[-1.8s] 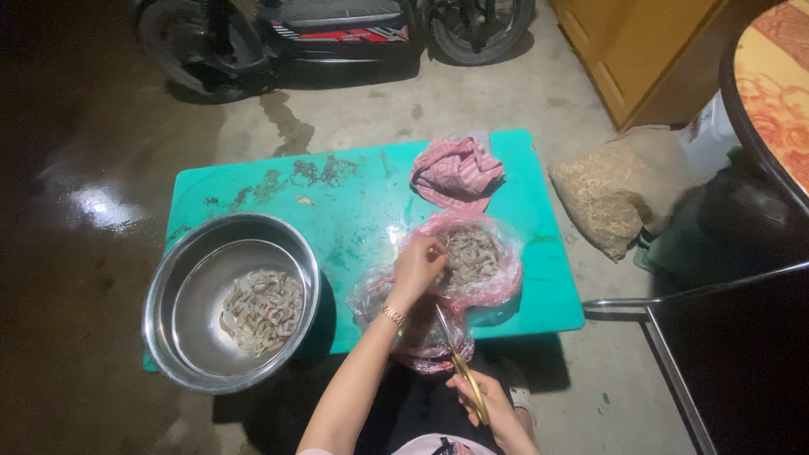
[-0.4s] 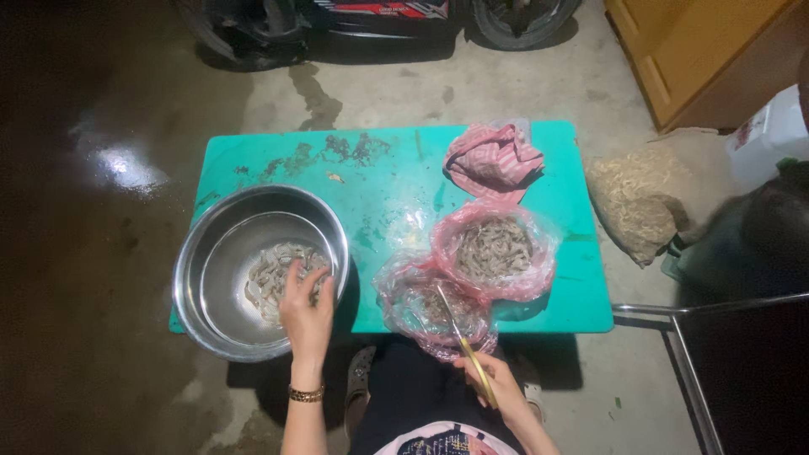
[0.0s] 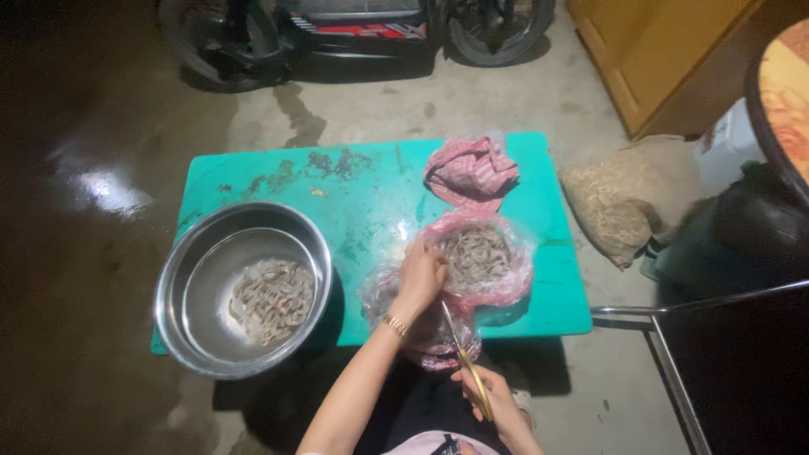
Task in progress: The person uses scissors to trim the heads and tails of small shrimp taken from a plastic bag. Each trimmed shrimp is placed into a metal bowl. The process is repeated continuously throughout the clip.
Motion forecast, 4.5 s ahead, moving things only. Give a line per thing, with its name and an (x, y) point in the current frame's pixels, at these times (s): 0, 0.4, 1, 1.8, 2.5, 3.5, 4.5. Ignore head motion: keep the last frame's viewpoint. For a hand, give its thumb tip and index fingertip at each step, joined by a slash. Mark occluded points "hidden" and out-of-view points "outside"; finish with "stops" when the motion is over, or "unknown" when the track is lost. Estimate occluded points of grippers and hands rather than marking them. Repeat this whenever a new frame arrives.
gold-handled scissors: (463, 355) (465, 357) (464, 362) (443, 354) (450, 350) (459, 362) (460, 358)
small grey shrimp: hidden hidden (421, 272) (412, 314) hidden hidden hidden
left hand: (444, 267)/(442, 264) (450, 269)/(443, 269) (413, 275)/(414, 267) (408, 314)/(410, 307) (330, 284)/(323, 268) (440, 283)/(446, 274) (413, 297)/(415, 292)
right hand: (465, 374)/(456, 381) (467, 378)/(458, 384) (466, 389)/(456, 384) (444, 374)/(438, 378) (457, 366)/(443, 372) (457, 381)/(450, 390) (457, 385)/(451, 372)

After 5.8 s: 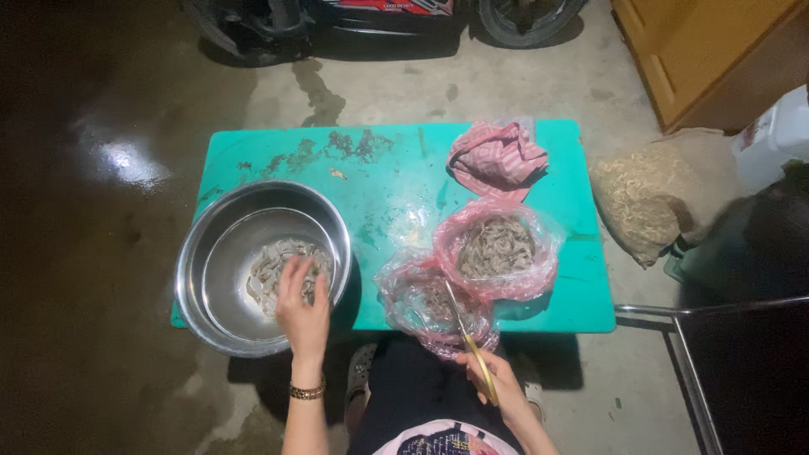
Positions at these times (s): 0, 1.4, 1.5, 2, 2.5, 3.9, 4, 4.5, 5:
gold-handled scissors: (469, 341) (473, 352) (474, 350) (461, 353) (458, 344) (468, 349) (467, 348) (469, 348) (478, 355)
small grey shrimp: hidden (469, 230) (463, 229) (428, 301) (425, 307) hidden hidden hidden hidden
left hand: (323, 273)/(317, 257) (466, 235)/(467, 228) (462, 230)/(461, 223) (420, 298)/(420, 293) (420, 303)/(420, 299) (460, 223)/(470, 211) (472, 218)/(478, 211) (476, 236)/(472, 222) (489, 240)/(497, 218)
right hand: (472, 359)/(460, 362) (472, 372)/(463, 378) (473, 372)/(463, 377) (457, 379)/(453, 366) (459, 366)/(454, 369) (469, 367)/(457, 375) (468, 367)/(457, 375) (470, 369)/(460, 376) (476, 370)/(465, 376)

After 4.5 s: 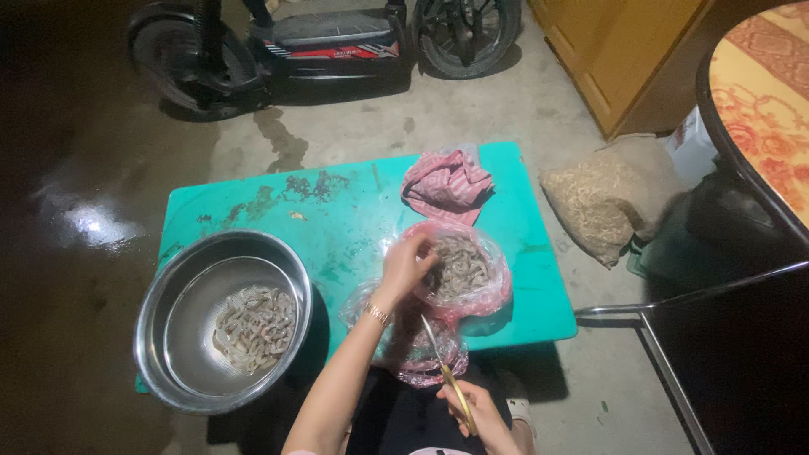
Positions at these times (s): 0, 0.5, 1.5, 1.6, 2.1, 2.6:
left hand: (437, 257)/(431, 244) (447, 260)/(451, 238) (421, 246)/(427, 237) (423, 241)/(432, 234) (426, 250)/(426, 243) (410, 279)/(406, 273)

